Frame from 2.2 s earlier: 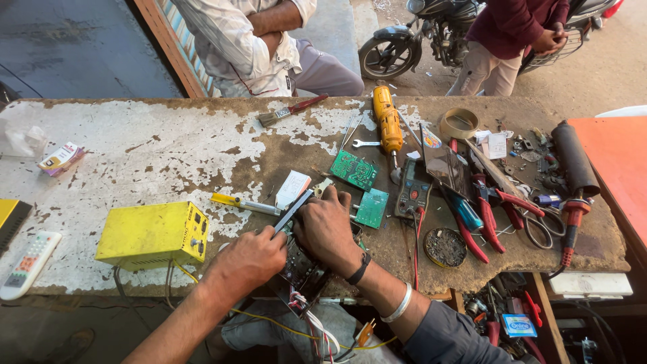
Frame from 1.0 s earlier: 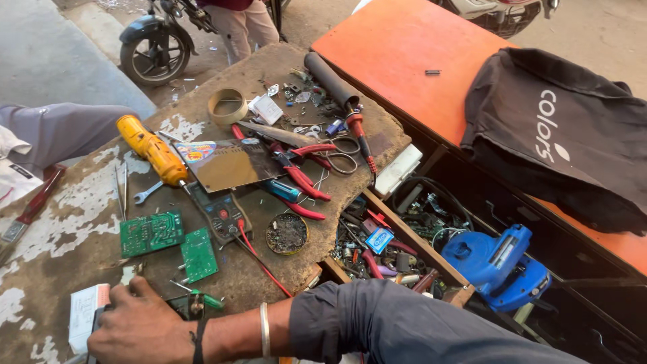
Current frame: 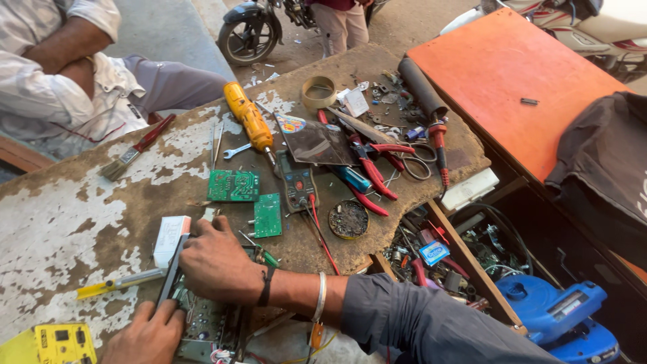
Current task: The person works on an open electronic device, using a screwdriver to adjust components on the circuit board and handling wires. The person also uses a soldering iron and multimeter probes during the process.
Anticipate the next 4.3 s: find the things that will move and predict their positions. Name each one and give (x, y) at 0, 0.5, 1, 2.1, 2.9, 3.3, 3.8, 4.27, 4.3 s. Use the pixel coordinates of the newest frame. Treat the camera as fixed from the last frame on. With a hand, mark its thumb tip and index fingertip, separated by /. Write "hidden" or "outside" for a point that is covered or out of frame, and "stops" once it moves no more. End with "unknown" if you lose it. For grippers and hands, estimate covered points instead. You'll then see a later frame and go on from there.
open black electronic device with circuit board and wires: (209, 311) (212, 308) (206, 308) (200, 300) (186, 311) stops
left hand: (170, 332)/(176, 318) (170, 331)/(178, 319) (161, 336)/(169, 326) (157, 328)/(154, 314) (124, 336)/(135, 321) (122, 336)/(134, 320) (124, 334)/(135, 320) stops
right hand: (194, 274)/(201, 267) (191, 274)/(196, 266) (185, 277)/(191, 266) (175, 320)/(186, 308) (168, 321)/(173, 310) (167, 323)/(172, 311) (158, 324)/(165, 313) (150, 315)/(164, 306) (153, 316)/(168, 307)

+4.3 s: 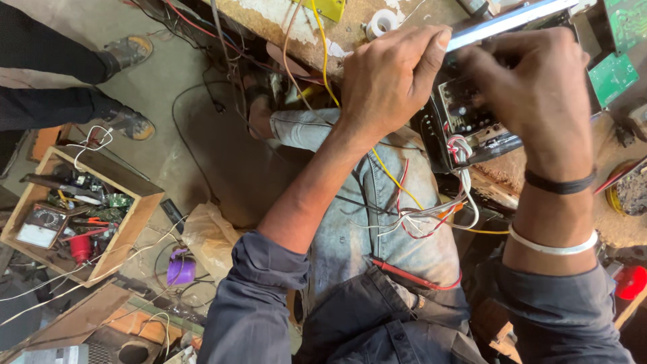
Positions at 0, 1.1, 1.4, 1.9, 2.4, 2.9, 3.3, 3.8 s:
open black electronic device with circuit board and wires: (495, 89) (501, 85) (503, 87) (508, 81) (516, 89) (514, 90) (509, 86) (514, 93)
left hand: (444, 36)/(443, 30) (446, 33)/(444, 27) (449, 34)/(447, 28) (448, 40)/(451, 34) (445, 44)/(448, 35) (440, 53)/(442, 51) (442, 57)/(442, 57) (453, 55)/(462, 39)
right hand: (468, 50)/(474, 56) (447, 64)/(465, 59) (462, 64)/(470, 61) (452, 67)/(464, 66) (459, 71)/(473, 75) (460, 78)/(476, 76) (509, 81)/(521, 70) (561, 91)/(559, 76)

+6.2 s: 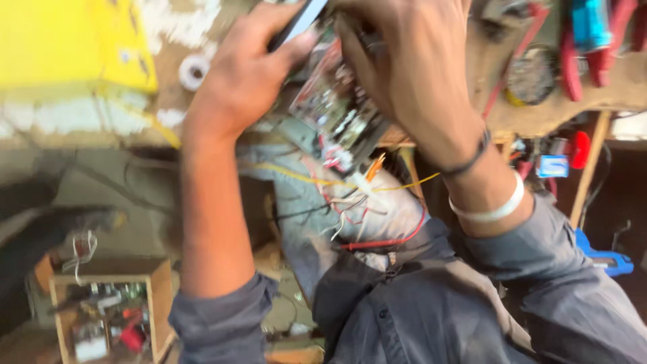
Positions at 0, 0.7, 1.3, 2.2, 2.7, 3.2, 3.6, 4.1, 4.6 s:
open black electronic device with circuit board and wires: (349, 86) (364, 80) (344, 92) (338, 86) (341, 91) (339, 81) (338, 77) (334, 78) (332, 79)
long screwdriver with translucent blue handle: (588, 8) (592, 1) (551, 90) (496, 208) (498, 204) (493, 206) (480, 215) (472, 219) (465, 227)
left hand: (299, 43)/(292, 22) (286, 98)/(283, 29) (268, 102)/(255, 68) (263, 93)/(246, 69) (259, 91)/(247, 67) (266, 89)/(245, 77) (271, 91)/(244, 74) (260, 87)/(242, 69) (261, 90)/(239, 70)
right hand: (361, 14)/outside (560, 30)/(577, 17) (577, 145)/(567, 137) (549, 241)/(531, 209) (547, 243)/(523, 227) (545, 247)/(514, 240) (536, 245)/(508, 241) (511, 262)/(529, 230) (499, 260)/(523, 232)

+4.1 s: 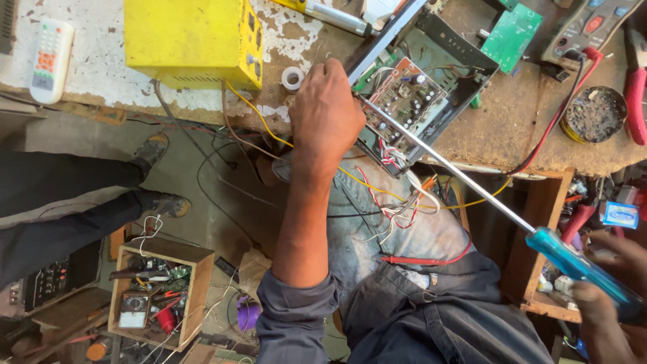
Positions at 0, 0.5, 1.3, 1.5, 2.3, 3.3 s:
open black electronic device with circuit board and wires: (412, 93) (410, 94) (407, 90) (411, 97) (399, 83) (391, 95)
long screwdriver with translucent blue handle: (535, 235) (527, 240) (518, 231) (513, 228) (518, 221) (624, 149)
left hand: (348, 95)/(337, 79) (349, 98)/(334, 80) (355, 88)/(358, 90) (350, 86)/(355, 94) (334, 77)/(341, 81) (339, 71)/(338, 59)
right hand: (578, 284)/(599, 256) (564, 282)/(592, 255) (544, 272)/(588, 265) (546, 273)/(574, 246) (548, 265)/(588, 238) outside/(643, 175)

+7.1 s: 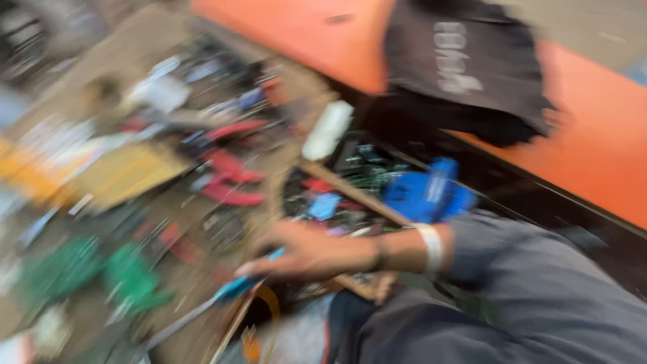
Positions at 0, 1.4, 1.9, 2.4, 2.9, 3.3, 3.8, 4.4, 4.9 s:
open black electronic device with circuit board and wires: hidden (113, 355) (111, 357) (101, 358) outside outside outside outside outside
long screwdriver with translucent blue handle: (222, 295) (264, 235) (254, 242) (239, 256) (226, 270) (227, 269) (228, 272) (228, 267) (225, 265)
left hand: (103, 329)/(97, 310) outside outside outside outside outside outside outside outside
right hand: (242, 276)/(253, 276) (279, 218)/(309, 234) (267, 243)/(266, 238) (257, 268)/(244, 242) (244, 261)/(240, 254) (246, 266)/(241, 256) (243, 275)/(245, 258) (243, 261)/(251, 253) (236, 270)/(234, 255)

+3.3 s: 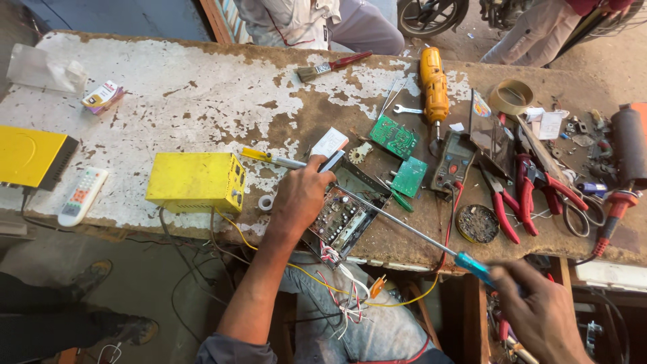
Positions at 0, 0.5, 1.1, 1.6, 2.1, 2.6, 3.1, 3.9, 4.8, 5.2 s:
long screwdriver with translucent blue handle: (459, 257) (459, 260) (457, 257) (474, 256) (510, 240) (476, 216) (404, 187) (417, 203) stops
left hand: (316, 181)/(332, 178) (316, 180)/(331, 180) (315, 181)/(331, 180) (319, 183)/(325, 185) (327, 173)/(326, 168) (296, 200)/(292, 192) (291, 194)/(293, 188) (312, 197)/(305, 187) (321, 214)/(300, 170) (320, 213)/(310, 178)
right hand: (493, 276)/(488, 265) (486, 279)/(491, 270) (490, 270)/(494, 272) (499, 273)/(498, 261) (523, 257)/(531, 253) (489, 244)/(497, 233) (376, 214)/(379, 210) (335, 203)/(337, 195) (337, 202)/(339, 190) (339, 201)/(345, 193)

